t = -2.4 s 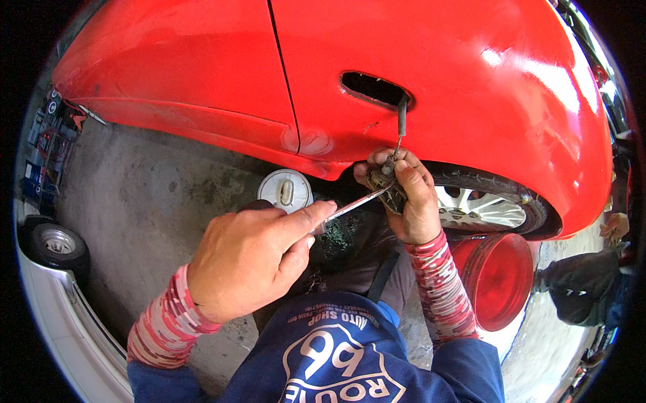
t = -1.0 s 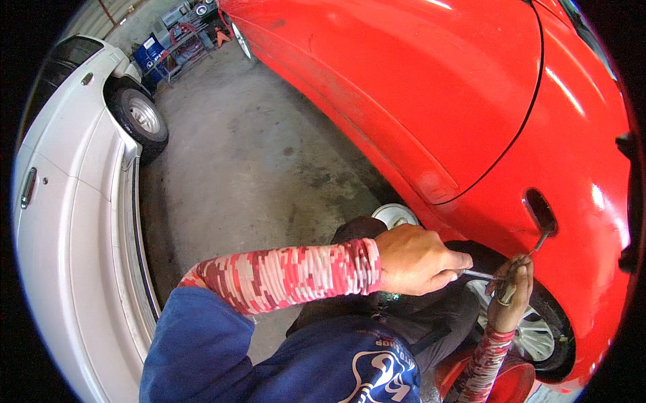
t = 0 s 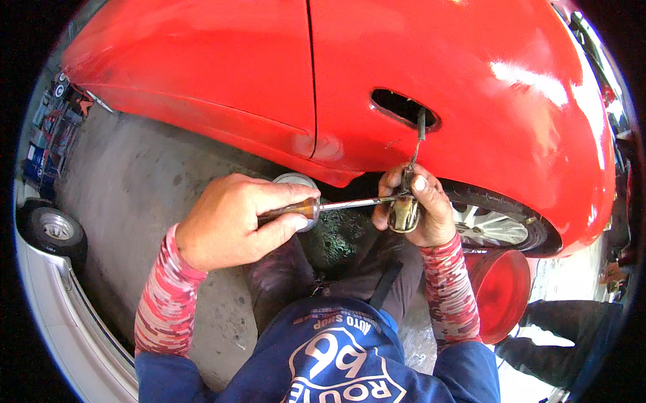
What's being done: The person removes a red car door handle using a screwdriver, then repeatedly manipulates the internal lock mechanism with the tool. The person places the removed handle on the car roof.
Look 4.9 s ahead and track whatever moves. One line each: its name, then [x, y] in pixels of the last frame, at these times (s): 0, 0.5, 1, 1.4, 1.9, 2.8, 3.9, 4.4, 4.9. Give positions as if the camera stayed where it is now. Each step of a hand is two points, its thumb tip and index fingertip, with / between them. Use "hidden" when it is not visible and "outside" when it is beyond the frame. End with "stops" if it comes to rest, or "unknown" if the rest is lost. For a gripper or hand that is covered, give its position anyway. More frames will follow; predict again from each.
forked pry tool with amber handle: [331, 207] [351, 227] [345, 222] [313, 201] [420, 162] [371, 214] [366, 218] [380, 236] [374, 235]
small oval housing with wired socket (handle mechanism): [404, 211] [414, 222] [412, 223] [402, 212] [404, 222] [412, 205] [418, 204] [410, 201] [406, 200]
left hand: [298, 223]/[309, 196] [325, 244]/[337, 211] [320, 233]/[332, 215] [326, 226]/[318, 217] [404, 188]/[412, 187] [335, 245]/[344, 213] [338, 233]/[360, 212] [362, 257]/[379, 224] [354, 256]/[371, 224]
right hand: [424, 175]/[388, 181] [440, 181]/[402, 187] [431, 221]/[401, 188] [413, 208]/[399, 179] [418, 210]/[415, 182] [391, 210]/[405, 182] [420, 210]/[418, 185] [449, 188]/[407, 182] [442, 194]/[414, 180]

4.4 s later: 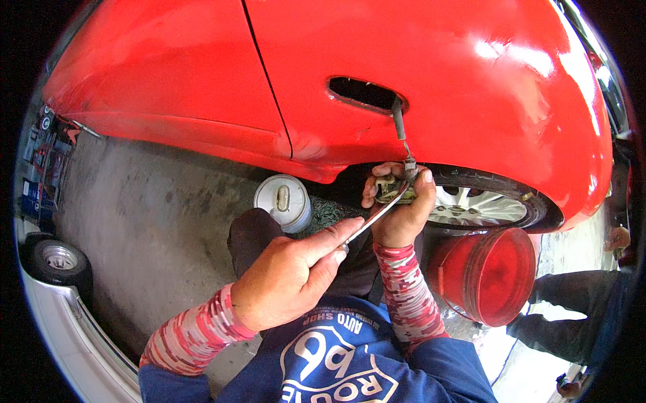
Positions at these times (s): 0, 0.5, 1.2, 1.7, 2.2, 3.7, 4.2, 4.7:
forked pry tool with amber handle: [359, 232] [356, 231] [342, 220] [345, 218] [284, 202] [329, 167] [342, 190] [360, 197]
small oval housing with wired socket (handle mechanism): [393, 190] [387, 190] [410, 194] [402, 193] [377, 211] [352, 198] [369, 211] [382, 210]
left hand: [342, 257]/[357, 219] [337, 256]/[351, 219] [300, 253]/[333, 213] [309, 246]/[339, 211] [295, 239]/[287, 240] [374, 235]/[335, 166] [400, 241]/[348, 181] [400, 232]/[359, 183]
right hand: [433, 172]/[387, 171] [425, 179]/[394, 168] [389, 179]/[404, 175] [378, 181]/[396, 173] [406, 202]/[383, 167] [389, 179]/[363, 166] [410, 178]/[398, 141] [398, 173]/[354, 173]

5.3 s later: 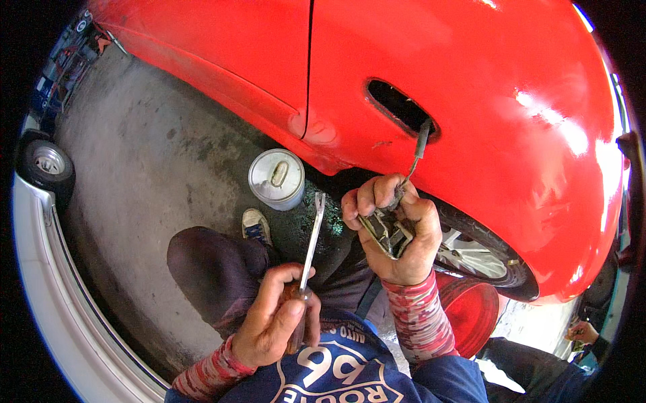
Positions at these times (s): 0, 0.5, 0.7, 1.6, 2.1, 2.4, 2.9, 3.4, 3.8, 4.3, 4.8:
forked pry tool with amber handle: [308, 266] [316, 275] [324, 274] [341, 271] [352, 259] [344, 275] [338, 273] [341, 265] [335, 263] [339, 181] [354, 182]
small oval housing with wired socket (handle mechanism): [388, 231] [385, 219] [392, 221] [396, 225] [400, 226] [399, 228] [402, 229] [405, 224] [402, 221] [394, 224] [365, 222]
left hand: [301, 304]/[306, 276] [299, 317]/[299, 278] [306, 316]/[308, 270] [320, 311]/[326, 271] [327, 300]/[336, 261] [336, 298]/[344, 251] [310, 307]/[329, 267] [321, 297]/[334, 259] [319, 301]/[325, 270] [382, 230]/[358, 207] [378, 226]/[346, 203]
right hand: [418, 197]/[384, 203] [405, 186]/[367, 181] [412, 186]/[377, 182] [408, 189]/[379, 187] [414, 188]/[387, 187] [419, 188]/[391, 189] [417, 187]/[402, 214] [419, 183]/[404, 208] [422, 180]/[391, 188] [423, 190]/[385, 186] [397, 198]/[384, 189]

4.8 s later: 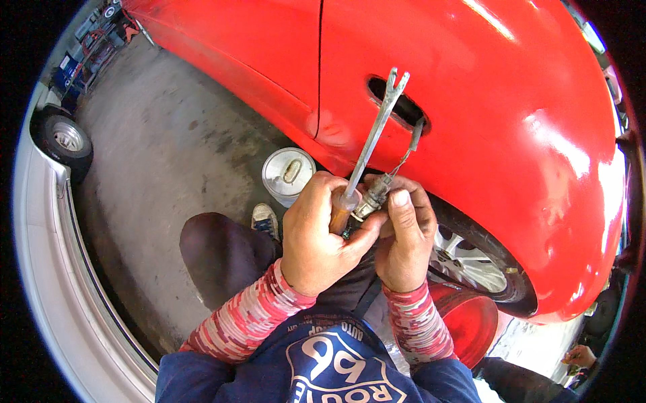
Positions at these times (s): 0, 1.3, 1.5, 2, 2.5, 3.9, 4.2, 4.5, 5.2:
forked pry tool with amber handle: [357, 171] [331, 255] [337, 253] [342, 256] [347, 261] [348, 260] [350, 249] [346, 254] [348, 260]
small oval housing with wired socket (handle mechanism): [364, 210] [383, 214] [386, 216] [387, 214] [387, 217] [397, 219] [393, 215] stops
left hand: [377, 215]/[348, 188] [294, 298]/[317, 249] [296, 298]/[323, 244] [315, 298]/[329, 251] [324, 296]/[340, 260] [314, 303]/[329, 258] [309, 298]/[334, 247] [321, 298]/[327, 256] [326, 294]/[342, 263]
right hand: [396, 188]/[386, 181] [398, 186]/[388, 177] [402, 186]/[391, 176] [409, 186]/[392, 176] [412, 185]/[394, 176] [377, 224]/[397, 186] [372, 220]/[395, 181] stops

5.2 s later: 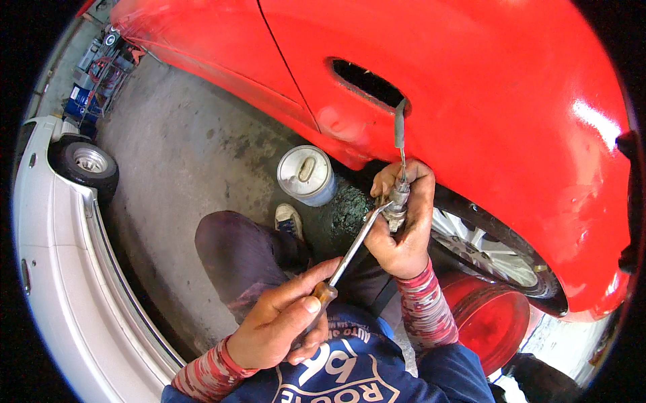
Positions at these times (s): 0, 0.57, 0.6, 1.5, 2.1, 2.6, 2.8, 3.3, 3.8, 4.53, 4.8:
forked pry tool with amber handle: [342, 266] [330, 260] [328, 263] [316, 250] [303, 243] [314, 243] [312, 240] [298, 218] [267, 190] [310, 111] [304, 107]
small oval housing with wired socket (handle mechanism): [395, 213] [390, 204] [388, 201] [369, 222] [369, 223] [371, 231] [367, 229] [354, 219] [330, 196] [316, 141] [320, 140]
left hand: [314, 303]/[339, 268] [305, 306]/[313, 261] [304, 307]/[311, 263] [292, 293]/[308, 262] [280, 288]/[287, 245] [275, 276]/[307, 231] [276, 270]/[308, 229] [259, 245]/[295, 209] [289, 244]/[267, 200] [302, 161]/[309, 106] [305, 154]/[314, 100]
right hand: [373, 218]/[395, 174] [378, 218]/[386, 174] [381, 216]/[387, 171] [401, 199]/[361, 175] [399, 196]/[355, 186] [393, 215]/[362, 179] [386, 212]/[364, 177] [371, 201]/[354, 177] [361, 177]/[334, 164] [370, 140]/[344, 116] [367, 156]/[344, 149]

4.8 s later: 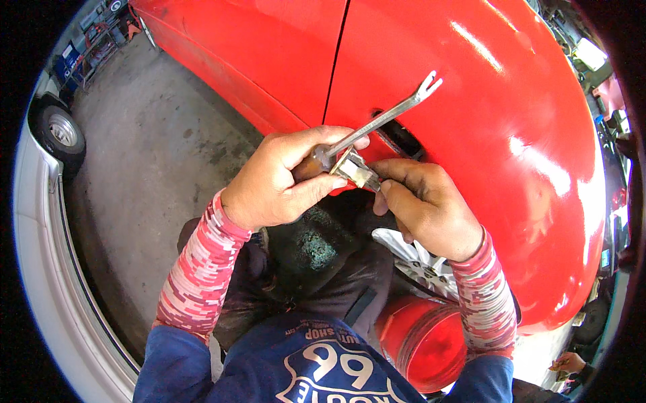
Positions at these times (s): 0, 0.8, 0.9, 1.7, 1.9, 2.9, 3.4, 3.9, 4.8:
forked pry tool with amber handle: [349, 140] [382, 140] [385, 133] [353, 215] [338, 214] [335, 202] [336, 202] [334, 200] [318, 189]
small oval housing with wired socket (handle mechanism): [352, 168] [373, 168] [379, 163] [398, 135] [390, 134] [370, 138] [368, 141] [364, 140] [355, 144]
left hand: [341, 178]/[358, 137] [347, 176]/[375, 138] [352, 171]/[378, 128] [331, 263]/[344, 199] [321, 259]/[332, 193] [320, 228]/[333, 180] [316, 230]/[337, 184] [318, 228]/[336, 180] [304, 213]/[327, 184]
right hand: [388, 187]/[364, 178] [385, 195]/[366, 185] [386, 191]/[368, 179] [393, 173]/[376, 167] [386, 172]/[377, 167] [384, 173]/[379, 152] [383, 177]/[383, 155] [372, 175]/[384, 155] [358, 179]/[382, 168]

